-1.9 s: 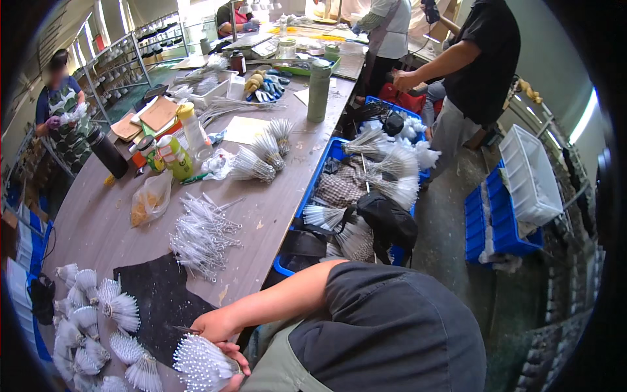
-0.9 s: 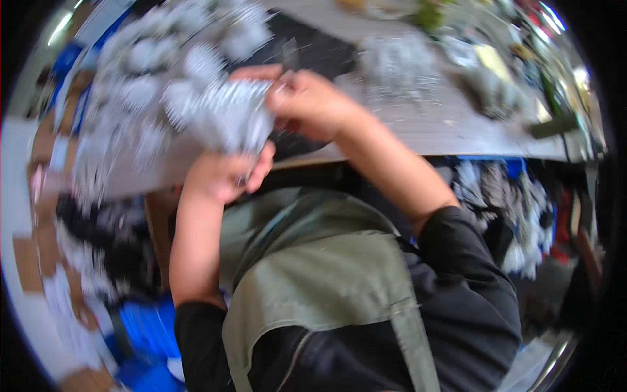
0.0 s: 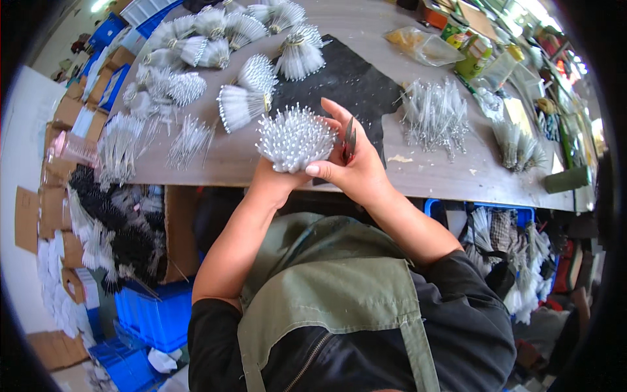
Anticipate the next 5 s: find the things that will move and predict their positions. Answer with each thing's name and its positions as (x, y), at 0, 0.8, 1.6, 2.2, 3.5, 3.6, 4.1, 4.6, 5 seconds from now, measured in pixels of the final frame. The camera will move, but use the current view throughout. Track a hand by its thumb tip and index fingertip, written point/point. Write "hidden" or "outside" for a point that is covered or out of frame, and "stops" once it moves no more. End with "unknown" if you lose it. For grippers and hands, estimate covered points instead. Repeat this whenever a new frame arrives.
bundle of white-tipped wire brushes: (295, 140) (296, 115) (293, 121) (290, 127) (287, 123) (286, 121) (238, 119) (238, 111) (249, 119)
red-handled thread snips: (349, 141) (342, 112) (337, 115) (334, 116) (369, 114) (370, 106) (382, 99) (393, 94) (350, 106)
single thin wire brush: hidden hidden hidden hidden (324, 135) (324, 132) (338, 120) (354, 108) (319, 129)
left hand: (322, 166)/(311, 131) (318, 134)/(308, 109) (316, 139)/(304, 115) (309, 141)/(299, 115) (309, 150)/(307, 134) (309, 147)/(306, 134) (264, 139)/(275, 136) (264, 129)/(269, 123) (276, 146)/(276, 130)
right hand: (307, 171)/(326, 105) (305, 133)/(319, 88) (303, 136)/(313, 96) (301, 143)/(308, 98) (335, 126)/(338, 120) (335, 122)/(337, 117) (321, 144)/(325, 140) (367, 99)/(374, 98) (327, 123)/(335, 120)

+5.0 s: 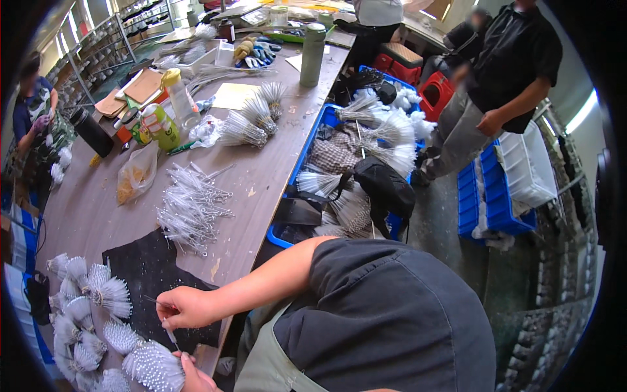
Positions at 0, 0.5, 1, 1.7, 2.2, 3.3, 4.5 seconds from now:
bundle of white-tipped wire brushes: (155, 367) (154, 373) (159, 382) (172, 382) (165, 366) (176, 377) outside
red-handled thread snips: (159, 302) (162, 301) (168, 302) (168, 302) (171, 293) (171, 301) (185, 279)
left hand: (181, 357)/(169, 351) (178, 361)/(170, 356) (180, 369)/(172, 364) (189, 367)/(181, 365) (183, 356)/(169, 355) (184, 374)/(180, 372) outside
right hand: (168, 327)/(168, 319) (170, 326)/(171, 319) (171, 323)/(174, 318) (173, 323)/(178, 319) (174, 316)/(178, 311) (175, 323)/(178, 318) (184, 298)/(186, 299)

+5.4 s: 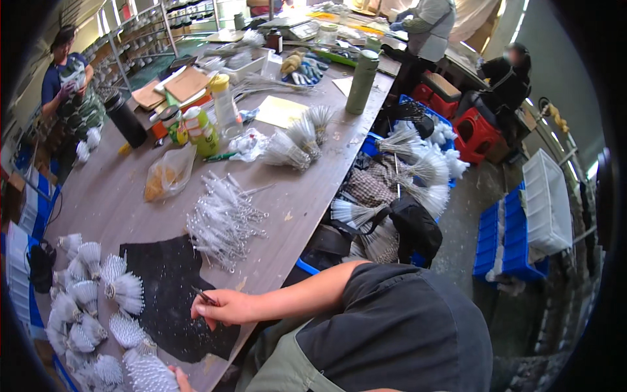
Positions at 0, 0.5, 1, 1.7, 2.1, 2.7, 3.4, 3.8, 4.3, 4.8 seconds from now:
bundle of white-tipped wire brushes: (171, 382) (188, 338) (188, 328) (186, 332) (189, 335) (189, 339) (186, 344) (187, 339) (186, 346) (176, 339)
red-handled thread snips: (207, 298) (202, 307) (197, 299) (191, 305) (193, 307) (193, 311) (192, 313) (193, 307) (193, 318) (187, 314)
right hand: (196, 311)/(195, 318) (217, 345)/(174, 302) (211, 336)/(174, 300) (209, 340)/(173, 307) (211, 344)/(174, 310) (213, 350)/(172, 315) (207, 349)/(174, 319) (203, 344)/(176, 316) (204, 354)/(177, 323) (195, 350)/(167, 314)

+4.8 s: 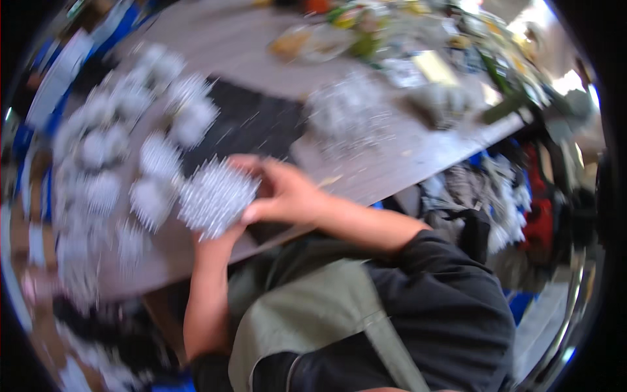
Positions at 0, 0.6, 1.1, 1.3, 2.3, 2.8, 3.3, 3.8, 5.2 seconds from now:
bundle of white-tipped wire brushes: (218, 197) (211, 200) (214, 201) (218, 199) (207, 190) stops
red-handled thread snips: (263, 176) (268, 171) (279, 149) (275, 147) (264, 197) (262, 216) (270, 192) (275, 191) (266, 177)
left hand: (250, 205)/(240, 182) (227, 208)/(209, 185) (207, 208)/(200, 182) (232, 212)/(210, 186) (221, 201)/(198, 189) stops
right hand: (245, 220)/(234, 164) (247, 210)/(237, 174) (266, 155)/(252, 169) (262, 153)/(248, 167) (233, 215)/(233, 210) (245, 202)/(238, 198) (242, 209)/(239, 205) (247, 197)/(249, 193) (240, 198)/(241, 194)

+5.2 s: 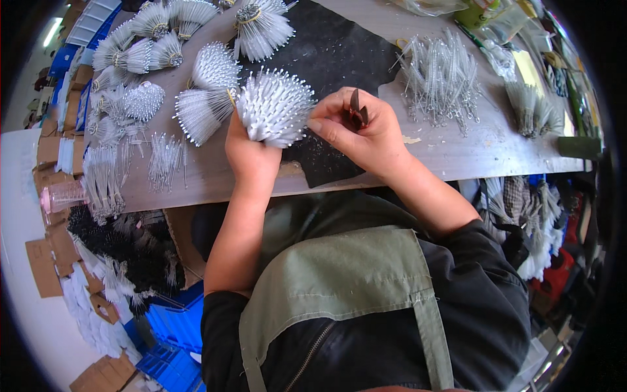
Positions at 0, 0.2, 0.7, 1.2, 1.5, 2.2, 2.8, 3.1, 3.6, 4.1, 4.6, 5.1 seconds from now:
bundle of white-tipped wire brushes: (274, 108) (278, 108) (286, 115) (293, 118) (296, 123) (295, 127) (298, 134) (314, 137) (328, 185) (269, 162) (305, 182) (295, 191)
red-handled thread snips: (357, 111) (347, 110) (327, 137) (330, 153) (330, 176) (375, 94) (356, 106) (363, 100) (350, 106) (351, 78) (361, 92) (364, 97)
single thin wire brush: hidden hidden hidden hidden hidden hidden hidden hidden (315, 144) (283, 121) (312, 136) (314, 141)
left hand: (287, 117)/(261, 98) (293, 126)/(272, 105) (303, 135)/(282, 111) (311, 140)/(293, 116) (310, 140)/(297, 110) (274, 132)/(270, 110) (264, 138)/(271, 115) (275, 141)/(283, 115) (330, 199)/(325, 131) (245, 197)/(248, 173) (299, 209)/(302, 163) (305, 210)/(318, 179)
right hand: (318, 126)/(320, 121) (315, 121)/(313, 114) (319, 135)/(307, 123) (325, 142)/(316, 133) (322, 160)/(314, 149) (337, 105)/(342, 105) (321, 125)/(319, 114) (328, 122)/(323, 113) (332, 140)/(337, 133) (317, 117)/(325, 116) (326, 128)/(331, 128) (331, 130)/(338, 128)

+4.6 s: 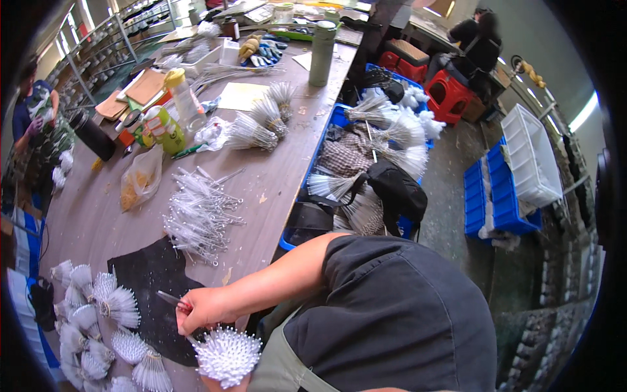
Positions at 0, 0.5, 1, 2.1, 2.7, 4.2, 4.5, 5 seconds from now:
bundle of white-tipped wire brushes: (226, 357) (226, 368) (245, 360) (225, 371) (216, 372) (166, 375) (171, 369) (181, 361)
red-handled thread snips: (174, 301) (176, 303) (190, 308) (192, 313) (181, 318) (167, 301) (167, 297) (170, 200)
single thin wire brush: (192, 340) (194, 343) (203, 331) (195, 332) (186, 335) (174, 346) (176, 340) hidden
left hand: (243, 370)/(212, 351) (245, 367)/(223, 352) (232, 357)/(230, 347) (214, 357)/(205, 329) (202, 357)/(196, 336) (192, 390)/(174, 357) (197, 383)/(177, 348) (210, 355)/(179, 343)
right hand: (185, 336)/(189, 332) (186, 336)/(189, 329) (185, 301)/(209, 327) (181, 299)/(219, 322) (172, 304)/(208, 320) (171, 333)/(171, 328) (168, 327)/(172, 322) (174, 220)/(176, 208)

